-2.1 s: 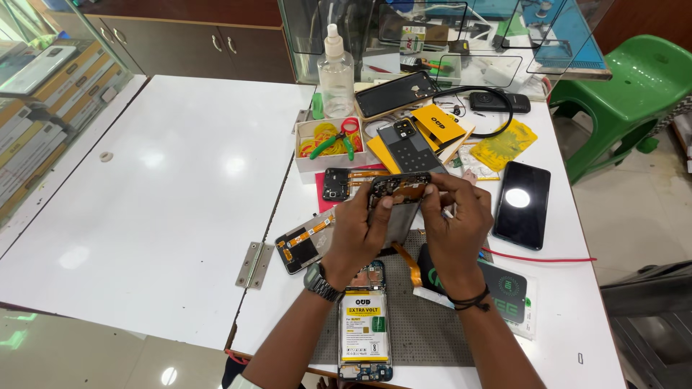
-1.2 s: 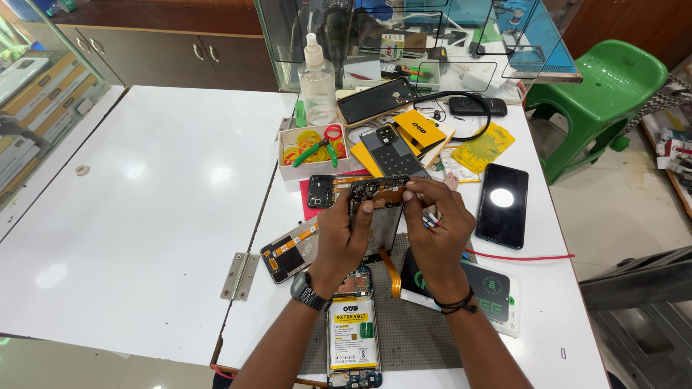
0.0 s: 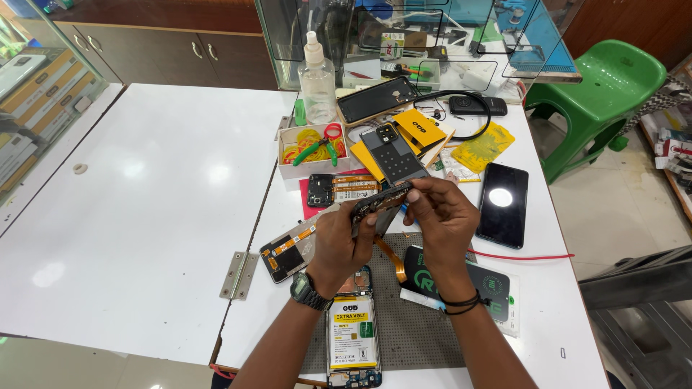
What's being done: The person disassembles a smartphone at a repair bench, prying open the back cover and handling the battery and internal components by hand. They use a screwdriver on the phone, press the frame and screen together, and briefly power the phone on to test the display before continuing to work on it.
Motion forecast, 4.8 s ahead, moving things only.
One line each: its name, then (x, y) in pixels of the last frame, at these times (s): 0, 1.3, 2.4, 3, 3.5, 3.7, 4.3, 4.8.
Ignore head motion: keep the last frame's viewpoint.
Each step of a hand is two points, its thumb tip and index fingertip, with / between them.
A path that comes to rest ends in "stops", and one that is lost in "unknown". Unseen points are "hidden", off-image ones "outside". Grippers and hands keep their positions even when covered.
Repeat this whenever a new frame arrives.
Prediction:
phone midframe with motherboard and orange flex cable: (383, 206) (384, 208) (380, 206) (374, 208) (367, 211) (369, 210) (366, 207) (363, 211)
left hand: (374, 214)/(367, 202) (377, 220)/(370, 211) (370, 217)/(365, 208) (361, 203)/(361, 198) (317, 190)/(348, 187) (322, 184)/(341, 203) (333, 183)/(338, 211) (330, 168)/(340, 177)
right hand: (412, 194)/(413, 184) (409, 196)/(411, 181) (404, 198)/(403, 186) (401, 191)/(401, 175) (389, 185)/(387, 175) stops

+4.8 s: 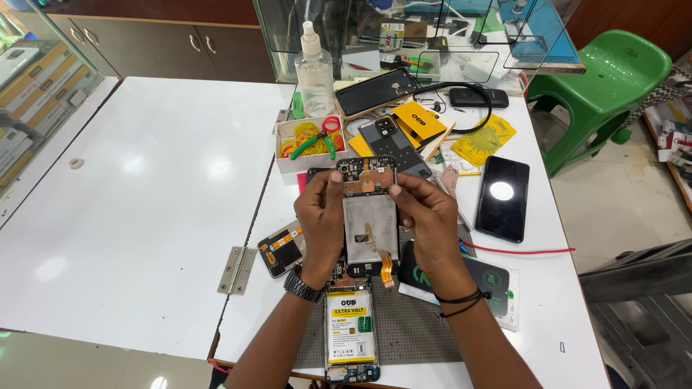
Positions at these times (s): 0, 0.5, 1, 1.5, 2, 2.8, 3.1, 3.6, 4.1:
left hand: (337, 175)/(347, 183) (331, 177)/(343, 186) (332, 181)/(344, 185) (357, 187)/(353, 181) (353, 192)/(354, 185) (355, 190)/(359, 176) (359, 194)/(360, 181) (349, 197)/(350, 188) (338, 190)/(362, 176)
right hand: (394, 190)/(391, 179) (401, 187)/(389, 175) (397, 191)/(390, 177) (398, 192)/(394, 178) (394, 191)/(388, 182) (380, 204)/(379, 189) (379, 208)/(381, 187) (372, 212)/(375, 193) (382, 205)/(378, 196)

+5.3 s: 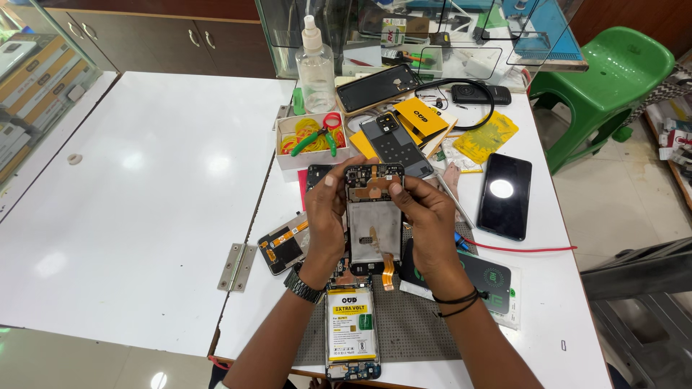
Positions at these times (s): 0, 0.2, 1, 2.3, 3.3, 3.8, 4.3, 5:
phone midframe with motherboard and orange flex cable: (374, 218) (376, 215) (366, 192) (379, 188) (380, 189) (379, 193) (382, 198) (376, 197)
left hand: (326, 174)/(360, 157) (316, 169)/(354, 160) (344, 175)/(362, 182) (384, 203)/(384, 182) (385, 204)/(384, 182) (383, 208)/(384, 183) stops
right hand: (394, 187)/(386, 183) (397, 183)/(389, 177) (411, 176)/(415, 158) (394, 184)/(392, 172) (388, 194)/(394, 176) (386, 195)/(393, 179) (390, 196)/(397, 180) (385, 194)/(384, 182)

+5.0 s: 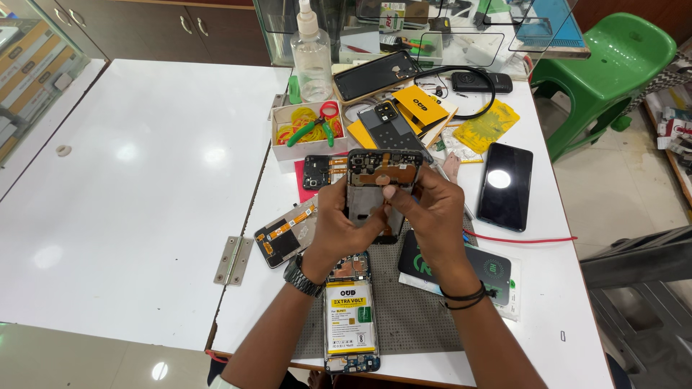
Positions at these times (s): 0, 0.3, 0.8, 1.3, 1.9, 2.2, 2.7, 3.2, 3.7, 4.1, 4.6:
phone midframe with motherboard and orange flex cable: (378, 194) (384, 197) (386, 188) (388, 183) (327, 158) (285, 144) (385, 168) (409, 161) (404, 164) (408, 163) (411, 166)
silver-backed display panel with flex cable: (298, 228) (298, 228) (298, 228) (298, 228) (298, 228) (298, 228) (298, 228) (324, 204) (321, 208) (326, 177) (309, 160)
left hand: (384, 208)/(384, 183) (388, 215)/(388, 184) (390, 202)/(383, 172) (392, 198)/(387, 171) (308, 151)/(315, 140) (266, 146)/(271, 131) (345, 158)/(348, 147) (333, 223)/(305, 178) (327, 234)/(309, 195) (332, 207)/(310, 171) (302, 137)/(313, 143)
right hand: (387, 191)/(387, 178) (391, 192)/(393, 178) (396, 182)/(397, 165) (394, 175)/(397, 160) (393, 170)/(383, 161) (357, 194)/(358, 185) (397, 166)/(378, 163) (424, 149)/(399, 137) (414, 151)/(391, 143) (420, 151)/(394, 143) (422, 154)/(398, 143)

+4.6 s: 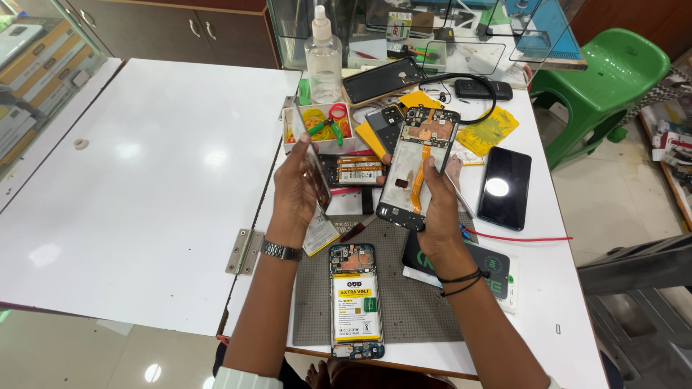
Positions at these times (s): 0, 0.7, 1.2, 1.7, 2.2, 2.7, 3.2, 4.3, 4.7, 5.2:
phone midframe with motherboard and orange flex cable: (417, 169) (419, 167) (419, 169) (414, 177) (409, 181) (406, 179) (415, 175) (423, 172) (404, 179) (412, 178)
silver-backed display panel with flex cable: (310, 158) (298, 147) (328, 139) (395, 145) (390, 169) (392, 161) (400, 159) (389, 162) (376, 156) (385, 164)
left hand: (304, 137)/(316, 145) (289, 144)/(285, 126) (316, 154)/(334, 121) (357, 177)/(383, 142) (368, 182)/(386, 155) (360, 183)/(382, 153) (364, 182)/(392, 157) (373, 187)/(375, 148) (367, 182)/(367, 144) (371, 185)/(378, 157)
right hand: (429, 156)/(404, 145) (416, 165)/(407, 150) (421, 165)/(412, 156) (446, 168)/(423, 153) (435, 175)/(417, 164) (429, 171)/(413, 166) (443, 173)/(426, 164) (447, 166)/(428, 162) (428, 173)/(413, 169) (438, 169)/(424, 162)

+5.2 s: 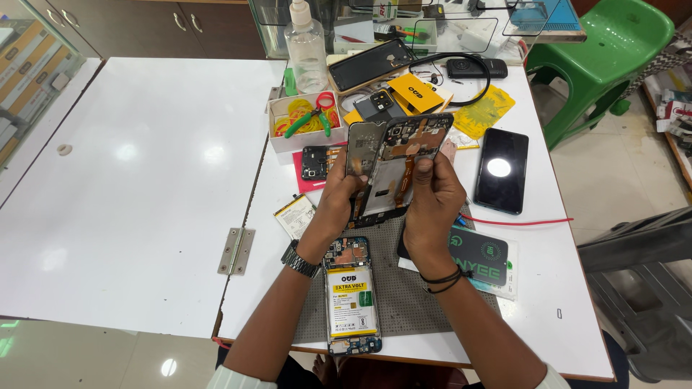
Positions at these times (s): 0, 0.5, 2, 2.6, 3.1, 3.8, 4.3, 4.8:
phone midframe with motherboard and orange flex cable: (399, 170) (404, 168) (361, 195) (359, 193) (370, 166) (373, 168) (364, 166) (358, 175)
silver-backed display panel with flex cable: (362, 161) (365, 161) (357, 166) (358, 164) (354, 156) (346, 161) (340, 154) (337, 169)
left hand: (358, 179)/(365, 148) (362, 179)/(368, 148) (365, 155)/(362, 135) (364, 155)/(358, 130) (349, 175)/(356, 150) (333, 165)/(354, 144) (344, 167)/(357, 151) (341, 163)/(358, 149)
right hand: (425, 160)/(411, 152) (429, 159)/(416, 149) (362, 175)/(360, 180) (361, 172)/(357, 176) (385, 159)/(377, 156) (387, 159)/(387, 155) (371, 164)/(390, 148) (355, 170)/(376, 144)

